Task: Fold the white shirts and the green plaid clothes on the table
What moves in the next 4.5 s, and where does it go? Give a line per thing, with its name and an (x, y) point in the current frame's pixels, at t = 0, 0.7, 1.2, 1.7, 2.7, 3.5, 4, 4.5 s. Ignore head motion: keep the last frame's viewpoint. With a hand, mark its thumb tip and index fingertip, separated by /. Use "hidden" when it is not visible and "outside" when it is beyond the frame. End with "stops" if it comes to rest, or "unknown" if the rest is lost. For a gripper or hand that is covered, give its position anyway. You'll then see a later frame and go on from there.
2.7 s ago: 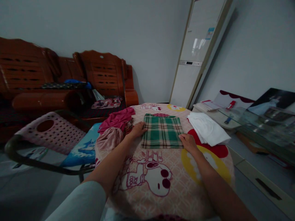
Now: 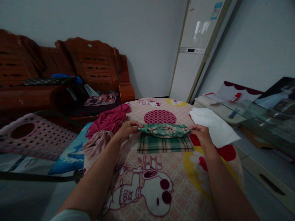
left hand: (142, 130)/(142, 129) (152, 138)/(155, 138) (163, 141)/(165, 140) (164, 142)/(165, 143) (167, 146)/(169, 137) (160, 141)/(160, 129) (161, 142)/(160, 130) (159, 136)/(159, 129)
right hand: (190, 131)/(188, 129) (176, 136)/(174, 137) (172, 136)/(172, 136) (173, 134)/(172, 135) (173, 133)/(168, 127) (164, 142)/(164, 130) stops

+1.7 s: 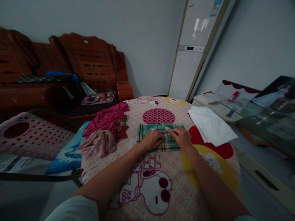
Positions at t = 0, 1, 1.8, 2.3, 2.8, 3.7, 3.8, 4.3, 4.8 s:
left hand: (162, 140)/(164, 141) (165, 145)/(168, 135) (159, 139)/(159, 128) (160, 140)/(159, 128) (158, 135)/(158, 127) (145, 127)/(139, 128) (145, 126)/(140, 128) (144, 128)/(143, 122) (144, 128)/(143, 122)
right hand: (172, 132)/(171, 134) (171, 131)/(167, 126) (163, 140)/(163, 129) stops

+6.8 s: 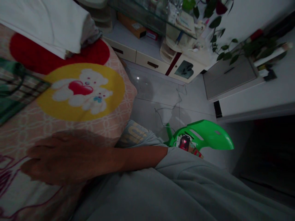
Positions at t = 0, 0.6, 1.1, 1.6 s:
right hand: (41, 173)/(28, 163) (43, 174)/(31, 169) (37, 184)/(13, 186) (46, 177)/(15, 187)

